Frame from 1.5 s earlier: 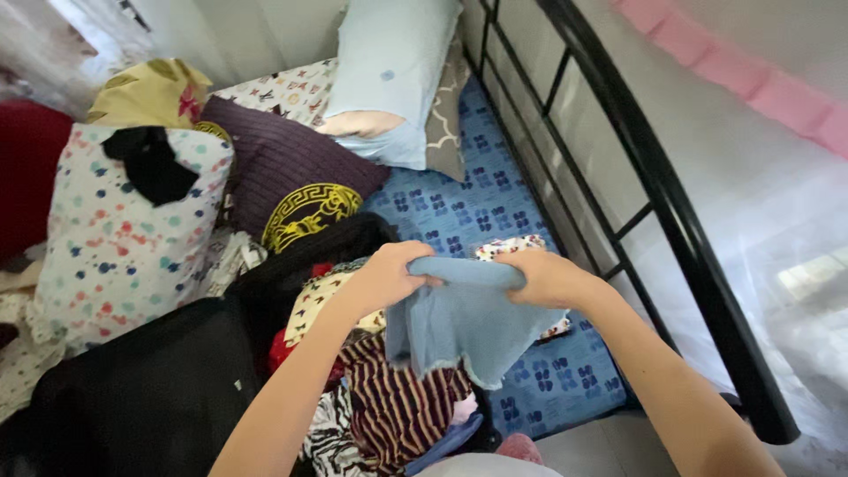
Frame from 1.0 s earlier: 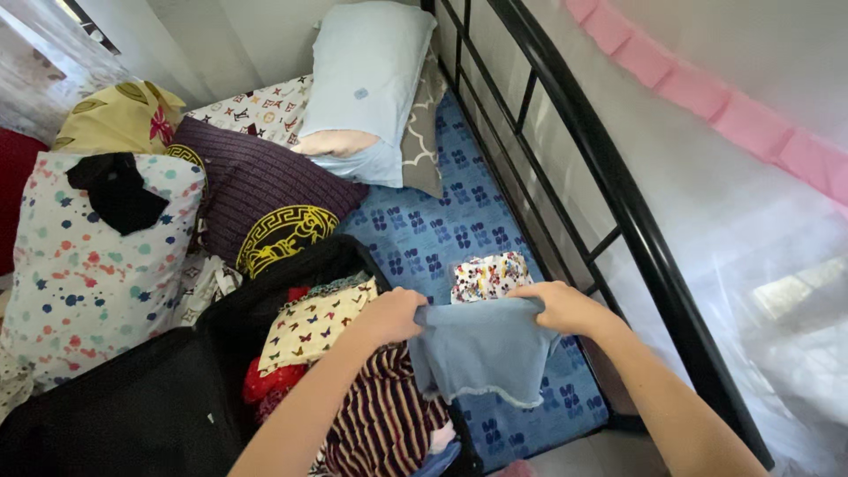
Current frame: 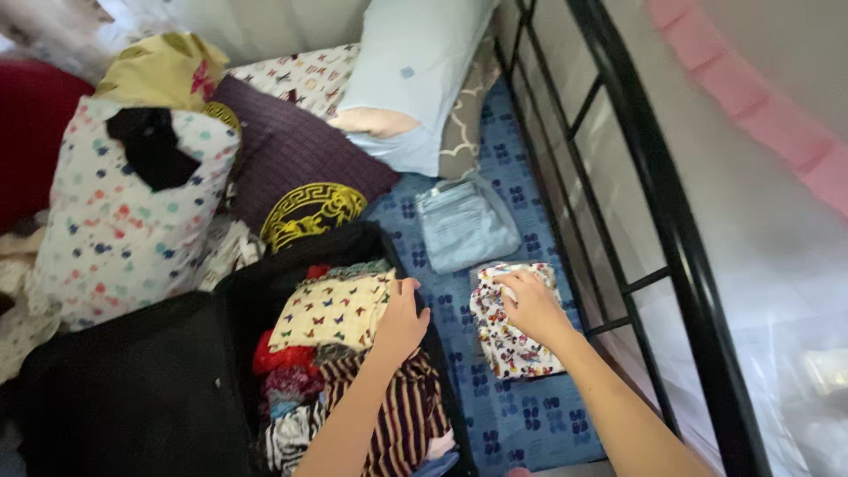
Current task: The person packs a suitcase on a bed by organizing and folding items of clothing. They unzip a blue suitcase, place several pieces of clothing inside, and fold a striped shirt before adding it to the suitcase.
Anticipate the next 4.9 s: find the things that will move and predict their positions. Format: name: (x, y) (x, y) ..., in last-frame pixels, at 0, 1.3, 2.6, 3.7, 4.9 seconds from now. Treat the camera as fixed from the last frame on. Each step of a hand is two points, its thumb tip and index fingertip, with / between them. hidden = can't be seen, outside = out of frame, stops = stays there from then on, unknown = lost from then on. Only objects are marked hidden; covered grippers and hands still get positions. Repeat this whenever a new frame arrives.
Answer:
dark striped garment: (401, 411) (386, 393) (276, 334) (319, 339) (319, 326)
left hand: (426, 311)/(416, 285) (352, 466)/(349, 416) (163, 360)/(142, 324) (260, 354)/(208, 313) (156, 329)/(195, 323)
right hand: (505, 296)/(497, 280) (384, 425)/(394, 417) (276, 270)/(280, 229) (302, 323)/(298, 307) (390, 246)/(382, 241)

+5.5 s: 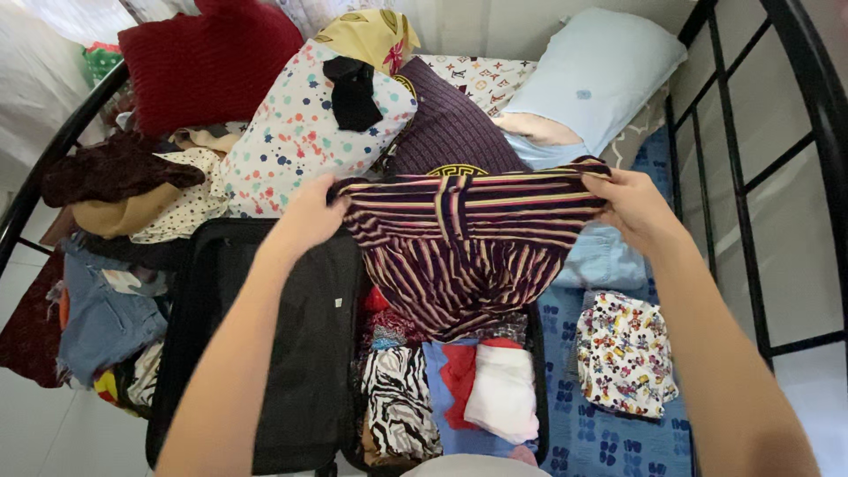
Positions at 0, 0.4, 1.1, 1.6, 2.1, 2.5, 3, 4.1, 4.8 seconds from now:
dark striped garment: (464, 245) (455, 121) (471, 169) (472, 319) (461, 289) (452, 276) (453, 255) (475, 273) (447, 263)
left hand: (346, 194)/(348, 179) outside (252, 44)/(290, 38) (381, 255)/(393, 255) (345, 224)/(357, 228) (318, 219)/(320, 213) (263, 201)/(275, 204) (284, 253)/(280, 234) (262, 204)/(278, 202)
right hand: (585, 179)/(574, 178) outside (694, 32)/(638, 40) (618, 217)/(581, 216) (604, 199)/(568, 206) (580, 198)/(573, 189) (623, 173)/(614, 176) (656, 193)/(662, 194) (615, 181)/(597, 167)

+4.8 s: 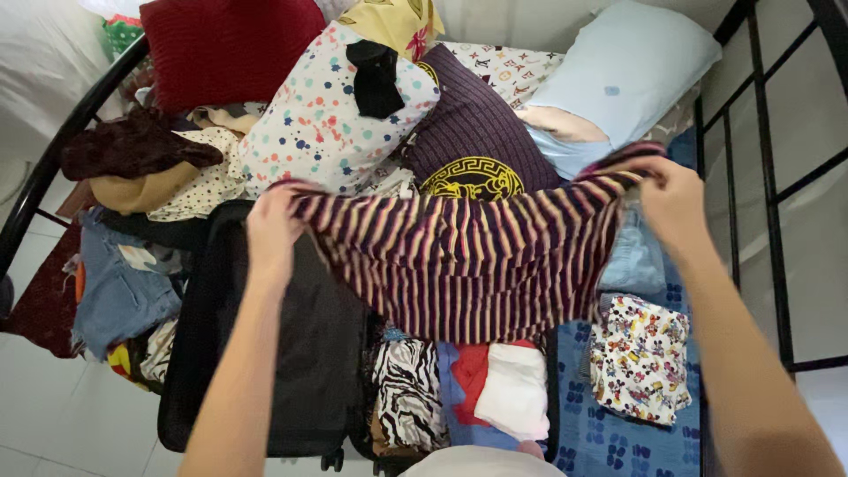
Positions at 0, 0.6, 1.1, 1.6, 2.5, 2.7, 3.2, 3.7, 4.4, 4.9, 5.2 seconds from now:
dark striped garment: (470, 258) (465, 257) (511, 228) (509, 246) (535, 254) (536, 220) (498, 230) (427, 227) (461, 286) (518, 336) (606, 320)
left hand: (284, 190)/(300, 189) (455, 191)/(476, 148) (465, 270)/(475, 252) (463, 267)/(453, 228) (515, 198)/(540, 195) (496, 166)/(525, 165) (480, 176)/(503, 177) (352, 194)/(363, 174) (402, 254)/(426, 266) (477, 286)/(487, 307) (565, 281)/(553, 269)
right hand: (650, 181)/(631, 165) (476, 187)/(487, 163) (570, 150)/(578, 127) (569, 167)/(564, 157) (542, 284)/(512, 283) (556, 234)/(520, 226) (496, 241)/(458, 235) (504, 206)/(481, 202) (521, 278)/(503, 278) (559, 361)/(554, 349) (616, 334)/(619, 318)

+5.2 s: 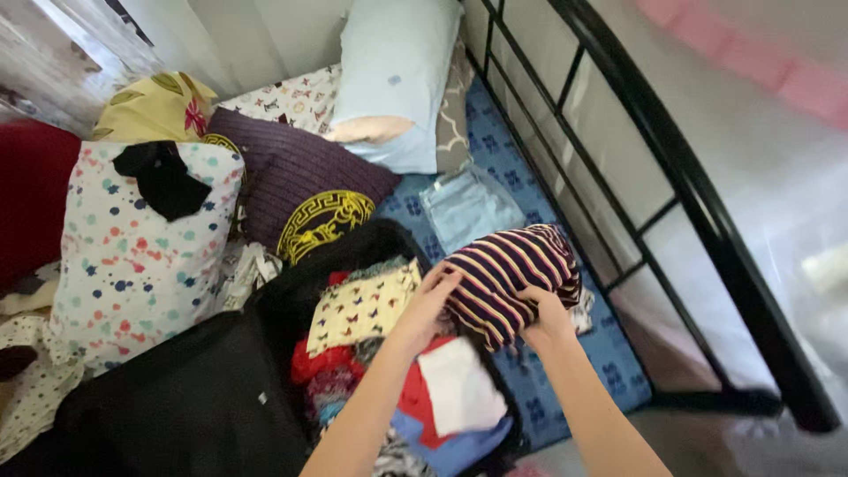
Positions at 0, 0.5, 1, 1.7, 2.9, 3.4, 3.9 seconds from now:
dark striped garment: (510, 278) (502, 141) (476, 196) stops
small white garment: (460, 386) (460, 386) (460, 386) (460, 386) (453, 352) (386, 232) (376, 256)
left hand: (454, 275)/(444, 264) (474, 164)/(440, 129) (461, 246)/(430, 229) (404, 341)/(403, 333) (435, 340)/(436, 327) (384, 248)/(377, 233) (388, 301)/(358, 281)
right hand: (520, 291)/(516, 275) (499, 186)/(499, 170) (509, 238)/(509, 235) (440, 309)/(432, 301) (441, 340)/(439, 325) (401, 257)/(389, 237) (373, 259)/(366, 254)

